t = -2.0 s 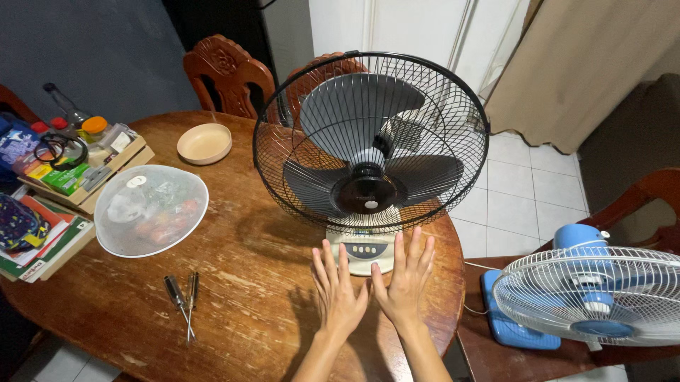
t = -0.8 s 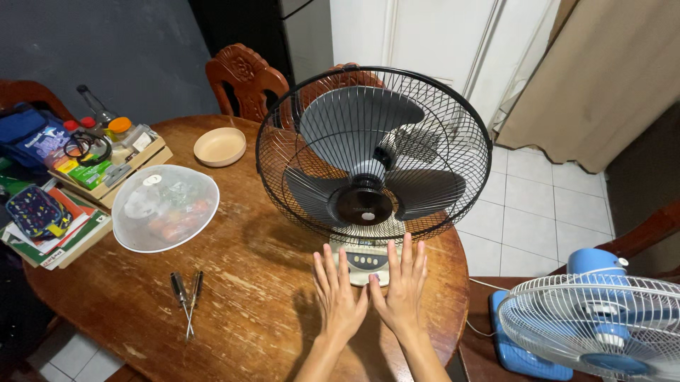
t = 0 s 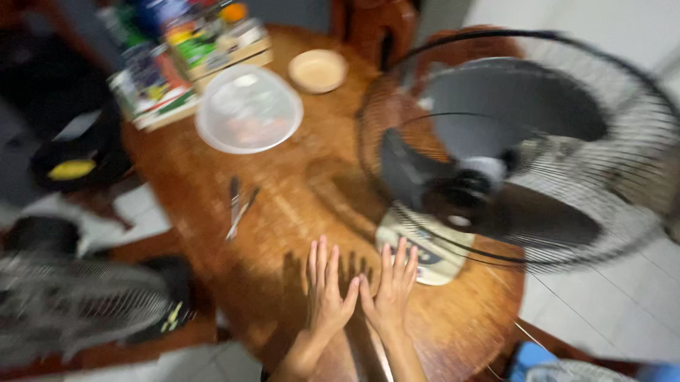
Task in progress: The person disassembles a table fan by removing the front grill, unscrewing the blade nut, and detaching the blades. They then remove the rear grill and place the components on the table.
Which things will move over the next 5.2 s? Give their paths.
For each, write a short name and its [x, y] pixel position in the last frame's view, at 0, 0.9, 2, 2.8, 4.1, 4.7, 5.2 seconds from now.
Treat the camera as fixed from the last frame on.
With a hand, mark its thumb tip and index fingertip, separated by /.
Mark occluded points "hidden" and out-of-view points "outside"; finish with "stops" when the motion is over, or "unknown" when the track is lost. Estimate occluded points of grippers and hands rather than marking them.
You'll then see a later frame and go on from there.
grey table fan with black base: [80, 297] [80, 297] [17, 303] outside outside outside outside
round grey wire front grill: [74, 318] [74, 318] [7, 324] outside outside outside outside
screwdriver with black and amber handle: [244, 210] [244, 210] [244, 210] [244, 210] [254, 214] [131, 190] outside
carved wooden chair: [138, 286] [138, 286] outside outside stops
left hand: [356, 279]/[333, 245] [37, 342]/outside outside outside [154, 290]/[141, 269] outside outside
right hand: [362, 275]/[389, 244] [79, 330]/[71, 278] [36, 317]/[36, 248] [44, 277]/[26, 213] [261, 212]/[254, 202] [141, 204]/[142, 189] outside

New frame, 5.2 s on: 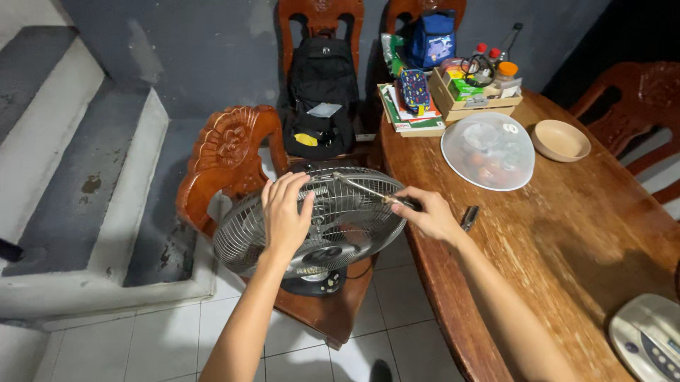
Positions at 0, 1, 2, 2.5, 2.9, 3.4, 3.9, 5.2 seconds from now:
screwdriver with black and amber handle: [382, 196] [381, 174] [381, 179] [383, 182] [381, 184] [383, 178] stops
right hand: [393, 206]/[394, 197] [391, 183]/[386, 174] [390, 191]/[385, 176] [388, 192]/[389, 179] [386, 196]/[387, 181] [393, 186]/[393, 170] stops

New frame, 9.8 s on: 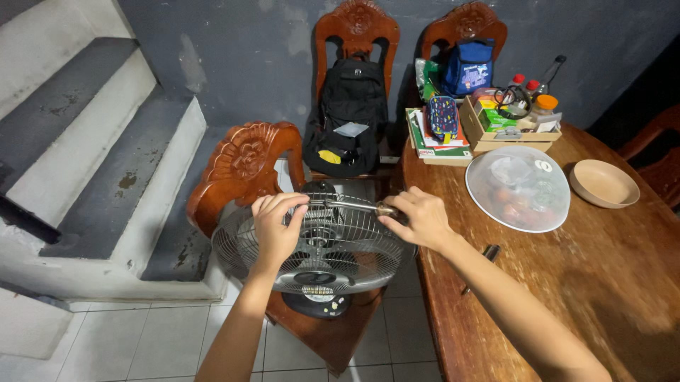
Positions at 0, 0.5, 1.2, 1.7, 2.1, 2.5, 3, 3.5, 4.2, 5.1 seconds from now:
screwdriver with black and amber handle: [377, 209] [378, 208] [379, 204] [479, 244] [496, 287] [494, 286] outside outside outside outside
screwdriver with dark handle: [484, 262] [484, 262] [484, 262] [484, 262] [484, 262] [497, 275] outside outside outside outside
left hand: [306, 206]/[305, 201] [307, 206]/[306, 202] [306, 206]/[307, 203] [317, 220]/[312, 206] [431, 297]/[440, 292] [476, 321]/[484, 316] [527, 367]/[531, 367] [521, 348]/[524, 346] [216, 234]/[214, 228] [216, 241]/[213, 238]
right hand: [383, 217]/[388, 203] [387, 217]/[385, 201] [392, 206]/[388, 195] [465, 248]/[476, 251] [476, 286]/[493, 297] [485, 292]/[494, 296] outside outside [425, 246]/[429, 233] [421, 237]/[425, 236]

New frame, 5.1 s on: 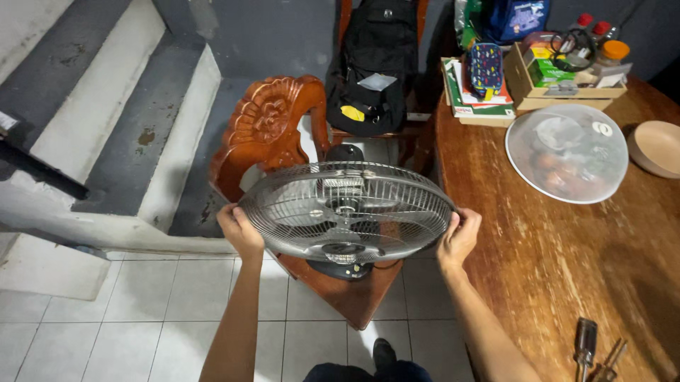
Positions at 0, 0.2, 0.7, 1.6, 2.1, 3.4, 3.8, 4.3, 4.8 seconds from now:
round grey wire front grill: [345, 223] [347, 224] [345, 227] [487, 311] [618, 348] [550, 185] [552, 235] [544, 237] [545, 225]
left hand: [238, 210]/[235, 206] [236, 209]/[235, 208] [227, 217]/[234, 216] [344, 277]/[340, 268] [573, 345]/[531, 306] [508, 133]/[503, 145] [450, 216]/[446, 197] [455, 227]/[436, 205] [472, 296]/[477, 284]
right hand: [456, 212]/[459, 210] [456, 212]/[460, 210] [459, 214]/[460, 211] outside outside [613, 261]/[597, 237] [657, 309]/[663, 277] [630, 300]/[649, 292] [639, 371]/[642, 368]

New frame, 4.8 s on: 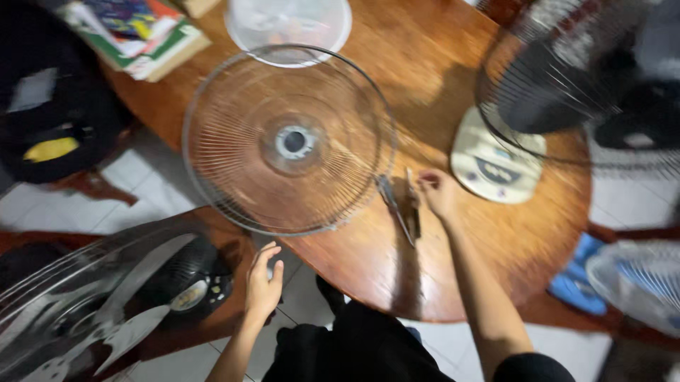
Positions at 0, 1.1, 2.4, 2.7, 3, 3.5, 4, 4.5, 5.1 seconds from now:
screwdriver with dark handle: [394, 207] [371, 200] [94, 309] [94, 307] [93, 304] [100, 299] [113, 280] [105, 284] [105, 289]
left hand: [283, 259]/[279, 244] [326, 249]/[331, 237] [133, 310]/[116, 313] [115, 307]/[115, 306] [119, 304]/[116, 309] [117, 306]/[118, 309] [121, 303]/[124, 307] stops
right hand: [420, 178]/[420, 174] [378, 202]/[379, 194] [98, 322]/[89, 297] [99, 320]/[94, 293] [95, 316]/[88, 290] [102, 309]/[106, 281] [112, 282]/[130, 258] [111, 283]/[123, 255] [116, 264]/[116, 254]

